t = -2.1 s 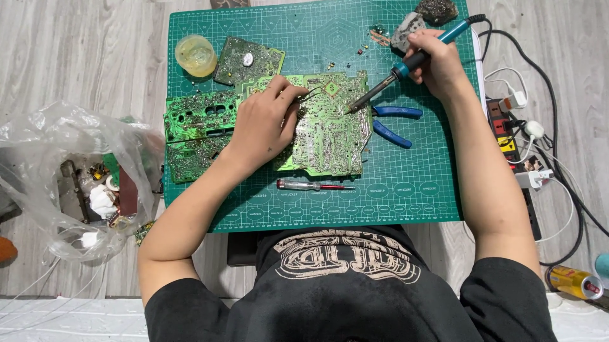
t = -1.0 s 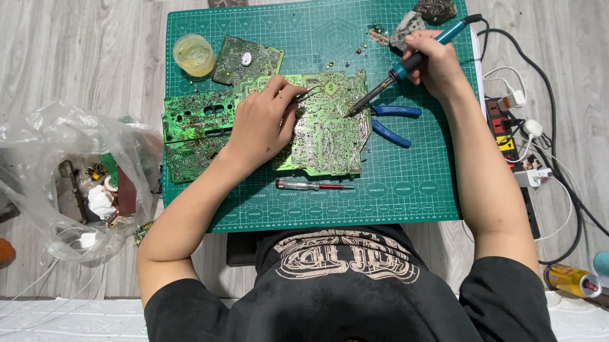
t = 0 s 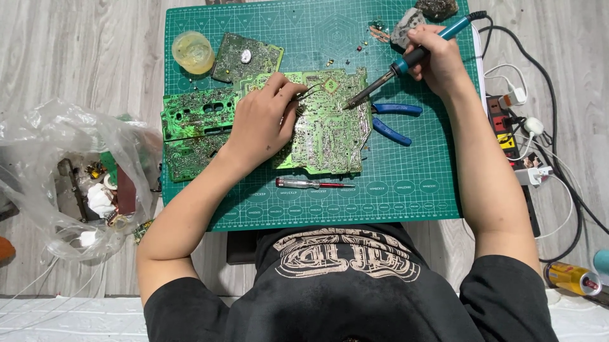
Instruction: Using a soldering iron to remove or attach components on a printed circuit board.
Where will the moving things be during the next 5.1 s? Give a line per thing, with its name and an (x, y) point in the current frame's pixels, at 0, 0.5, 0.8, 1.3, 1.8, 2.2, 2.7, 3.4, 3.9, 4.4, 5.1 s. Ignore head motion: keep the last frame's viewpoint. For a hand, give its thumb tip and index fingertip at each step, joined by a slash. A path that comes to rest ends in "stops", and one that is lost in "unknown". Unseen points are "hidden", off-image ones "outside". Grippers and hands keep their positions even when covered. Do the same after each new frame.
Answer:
teal soldering iron: (402, 66) (401, 66) (401, 66) (401, 67) (394, 70) (390, 74) (387, 72) (391, 71) (394, 69) (393, 71) (390, 72)
right hand: (413, 32)/(415, 47) (413, 31)/(412, 47) (413, 32)/(412, 47) (412, 32)/(410, 49) (403, 39)/(405, 57) (397, 46)/(401, 64) (398, 45)/(402, 64) (393, 57)/(410, 73) (400, 51)/(405, 72) (399, 54)/(402, 72) (395, 54)/(401, 71)

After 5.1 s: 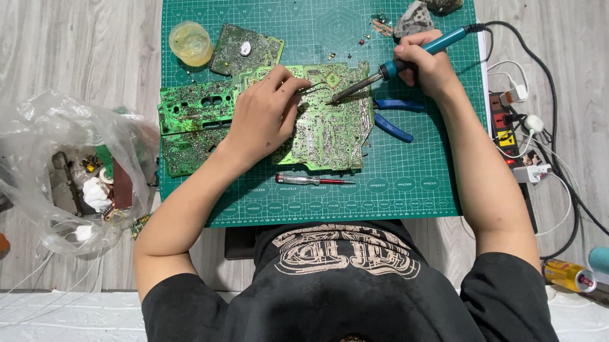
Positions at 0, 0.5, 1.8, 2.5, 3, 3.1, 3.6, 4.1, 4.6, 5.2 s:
curved metal tweezers: (308, 89) (310, 89) (309, 89) (309, 89) (309, 89) (308, 88) (304, 85) (302, 92) (300, 86) (295, 85)
left hand: (295, 97)/(303, 83) (296, 98)/(304, 84) (297, 98)/(305, 84) (297, 98)/(305, 84) (297, 97)/(305, 84) (296, 96)/(302, 82) (297, 92)/(299, 80) (298, 96)/(300, 90) (281, 94)/(293, 79) (281, 87)/(281, 87)
right hand: (398, 49)/(404, 67) (397, 48)/(400, 65) (399, 49)/(401, 65) (399, 48)/(400, 66) (400, 50)/(402, 63) (399, 50)/(403, 64) (400, 48)/(404, 63) (403, 37)/(404, 56) (400, 32)/(398, 53) (401, 29)/(392, 57)

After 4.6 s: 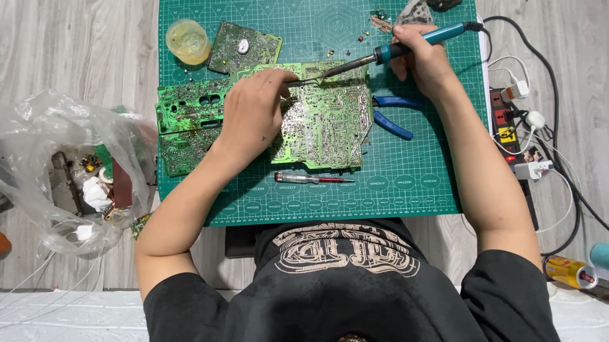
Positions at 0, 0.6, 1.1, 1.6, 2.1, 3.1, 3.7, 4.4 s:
left hand: (279, 91)/(291, 76) (279, 85)/(279, 85) (284, 90)/(281, 87) (284, 92)/(283, 88) (284, 90)/(283, 86) stops

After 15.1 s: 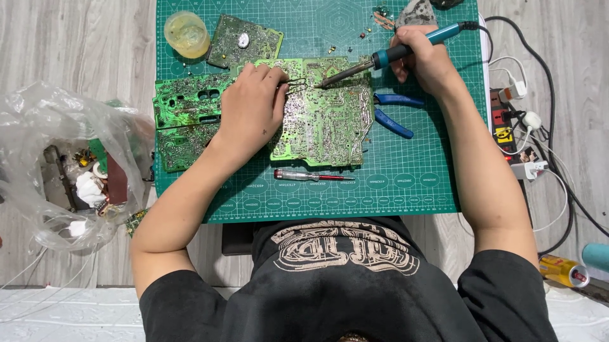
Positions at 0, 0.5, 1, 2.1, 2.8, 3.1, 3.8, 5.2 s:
teal soldering iron: (385, 57) (382, 59) (384, 57) (377, 64) (378, 66) (379, 65) (378, 62) (377, 68)
right hand: (402, 32)/(392, 53) (396, 35)/(388, 57) (400, 32)/(392, 52) (384, 44)/(382, 63) (387, 44)/(381, 64) (389, 41)/(383, 64) (390, 39)/(382, 61) (384, 46)/(380, 67)

